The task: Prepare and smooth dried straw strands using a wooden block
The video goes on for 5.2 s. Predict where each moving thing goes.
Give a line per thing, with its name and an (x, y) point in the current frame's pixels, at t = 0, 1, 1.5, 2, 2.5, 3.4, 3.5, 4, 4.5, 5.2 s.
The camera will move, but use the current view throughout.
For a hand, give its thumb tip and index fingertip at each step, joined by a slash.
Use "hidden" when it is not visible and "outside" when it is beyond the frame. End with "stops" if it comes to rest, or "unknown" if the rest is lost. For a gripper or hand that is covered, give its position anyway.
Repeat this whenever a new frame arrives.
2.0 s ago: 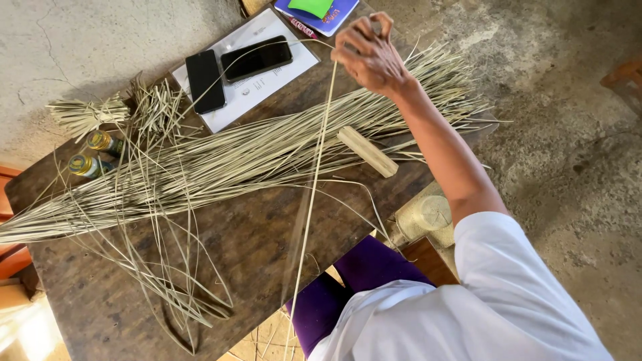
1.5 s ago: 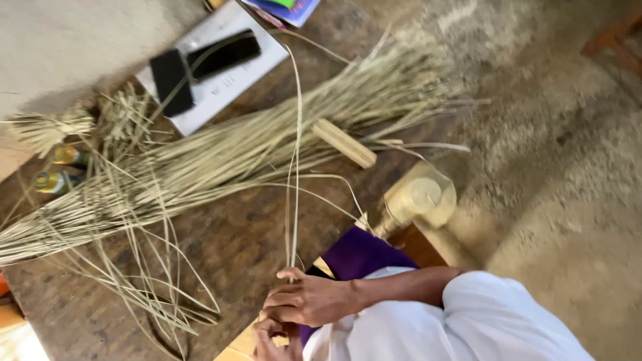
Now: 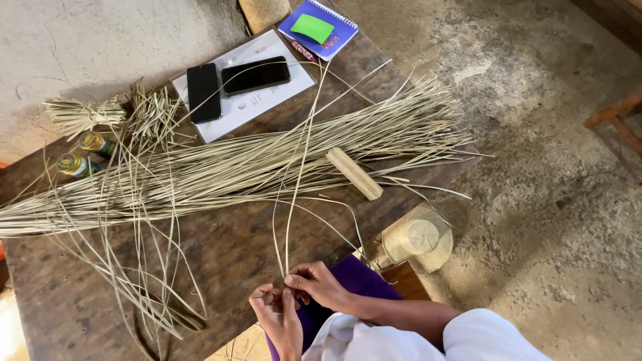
long split straw strand: (299, 178) (318, 189) (352, 251) (126, 252) (141, 254) hidden hidden hidden hidden hidden
long split straw strand: hidden hidden hidden hidden hidden hidden hidden (225, 245) (263, 267) (307, 243)
left hand: (285, 290)/(274, 289) (300, 313)/(285, 311) outside/(265, 343) (154, 333)/(164, 333) (177, 324)/(176, 321) (198, 320)/(187, 310) (205, 315)/(195, 305) (289, 269)/(277, 250) (295, 278)/(303, 256) (304, 259)/(282, 238)
right hand: (284, 280)/(289, 289) (303, 225)/(306, 234) (422, 143)/(423, 141) (294, 19)/(297, 9) (293, 128)/(291, 125) (291, 143)/(286, 144) (299, 147)/(290, 148) (300, 269)/(295, 267) (306, 280)/(295, 278) (324, 240)/(322, 240)

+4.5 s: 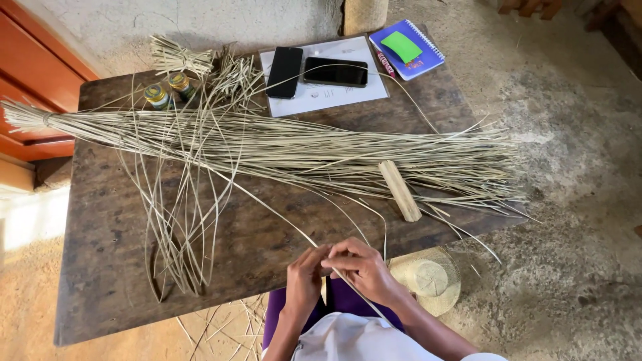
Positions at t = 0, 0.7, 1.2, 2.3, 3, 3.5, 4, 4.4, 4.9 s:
long split straw strand: (306, 238) (349, 232) (327, 219) (338, 236) (338, 236) (352, 218) (361, 226) (340, 211) (352, 228)
small bunch of loose straw strands: (181, 196) (181, 196) (181, 196) (291, 195) (147, 142) (176, 161) (174, 178) (171, 195) (171, 195)
left hand: (317, 264)/(331, 246) (330, 250)/(319, 223) (208, 238)/(142, 229) (285, 299)/(284, 300) (171, 181)/(170, 193) (193, 228)/(185, 231) (206, 241)/(169, 235) (320, 222)/(324, 199) (345, 233)/(352, 231)
right hand: (330, 268)/(323, 262) (356, 239)/(353, 239) (347, 232)/(335, 230) (286, 238)/(287, 242) (491, 106)/(463, 89) (331, 190)/(331, 189) (325, 198)/(325, 199) (340, 214)/(339, 214) (359, 248)/(355, 243)

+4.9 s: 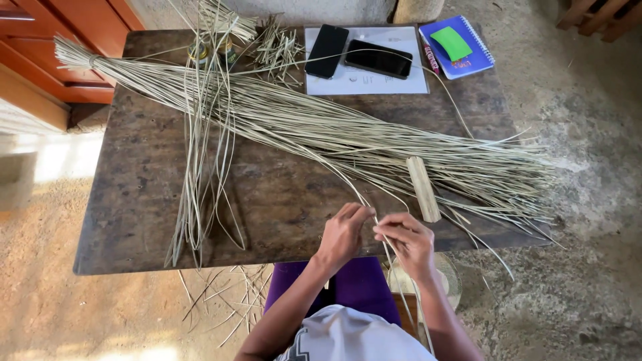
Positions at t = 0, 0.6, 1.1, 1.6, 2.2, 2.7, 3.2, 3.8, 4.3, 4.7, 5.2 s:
wooden block: (422, 189) (422, 189) (422, 189) (422, 189) (422, 189) (422, 189) (422, 189) (422, 178) (429, 180) (379, 251) (338, 217)
long split straw strand: (373, 214) (356, 234) (383, 203) (387, 209) (384, 220) (377, 218) (383, 214) (377, 158) (380, 156) (392, 158) (392, 158)
left hand: (366, 218)/(372, 216) (349, 287)/(347, 291) (316, 283)/(320, 296) (299, 310)/(312, 321) (279, 349)/(276, 360) (256, 310)/(263, 297) (255, 291)/(257, 287) (331, 243)/(332, 239) (336, 234)/(340, 237) (345, 247)/(356, 246) (332, 248)/(336, 252)
right hand: (377, 234)/(375, 228) (360, 234)/(356, 239) (437, 131)/(438, 130) (441, 132)/(443, 131) (444, 137)/(446, 138) (467, 139)/(468, 141) (515, 135)/(514, 138) (401, 202)/(414, 187) (422, 194)/(437, 180) (360, 243)/(357, 237) (335, 217)/(327, 196)

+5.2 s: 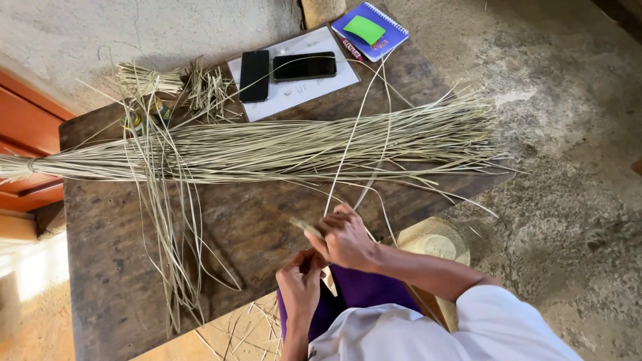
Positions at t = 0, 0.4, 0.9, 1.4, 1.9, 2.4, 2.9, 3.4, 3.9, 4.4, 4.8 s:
wooden block: (309, 230) (327, 146) (376, 52) (373, 137) (370, 259) (353, 239) (350, 184) (379, 101) (411, 44) (457, 35) (310, 288)
long split straw strand: (344, 155) (335, 187) (340, 196) (330, 173) (320, 151) (319, 151) (320, 155) (323, 178) (320, 201) (308, 190) (339, 170)
left hand: (319, 259)/(323, 261) (306, 279)/(312, 282) (288, 321)/(289, 327) unknown
right hand: (309, 230)/(295, 213) (326, 149)/(318, 126) (379, 54)/(370, 32) unknown

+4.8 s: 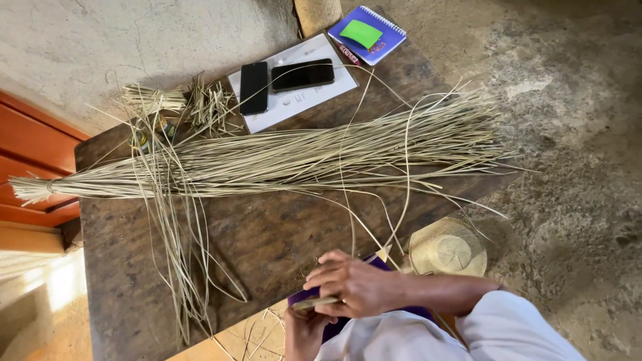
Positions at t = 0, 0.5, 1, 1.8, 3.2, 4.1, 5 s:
wooden block: (316, 302) (302, 292) (301, 299) (306, 283) (354, 77) (390, 99) (318, 192)
long split straw strand: (342, 180) (339, 183) (338, 178) (343, 179) (332, 223) (302, 225) (335, 220)
left hand: (333, 310)/(334, 311) (337, 310)/(321, 286) (335, 302)/(314, 289) (324, 294)/(303, 286) outside/(267, 357) (302, 336)/(309, 318) (323, 344)/(318, 351)
right hand: (320, 312)/(323, 305) (306, 300)/(320, 298) (305, 299)/(313, 298) (306, 282)/(320, 288) (363, 87)/(379, 95) (388, 91)/(395, 88) (331, 179)/(347, 190)

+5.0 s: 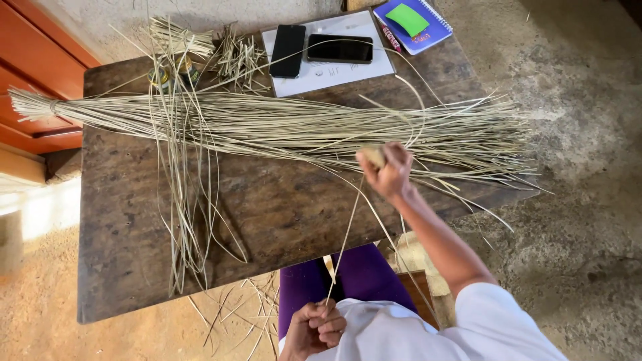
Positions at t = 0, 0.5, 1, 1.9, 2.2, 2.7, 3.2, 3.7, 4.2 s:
wooden block: (374, 156) (420, 65) (444, 96) (391, 162) stops
long split straw strand: (358, 196) (365, 202) (328, 218) (314, 229) (324, 202) (311, 186) (198, 173) (200, 161) (196, 159)
left hand: (323, 312)/(316, 318) (288, 360)/outside (300, 340)/(298, 344) (292, 326)/(293, 332) (277, 350)/(278, 357) (237, 353)/(240, 356) (207, 255)/(211, 256) (200, 264)/(202, 263) (201, 265)/(186, 261)
right hand: (363, 154)/(376, 169) (410, 64)/(421, 66) (437, 85)/(461, 70) (316, 189)/(319, 195) (338, 137)/(340, 141) (355, 67)/(357, 70) unknown

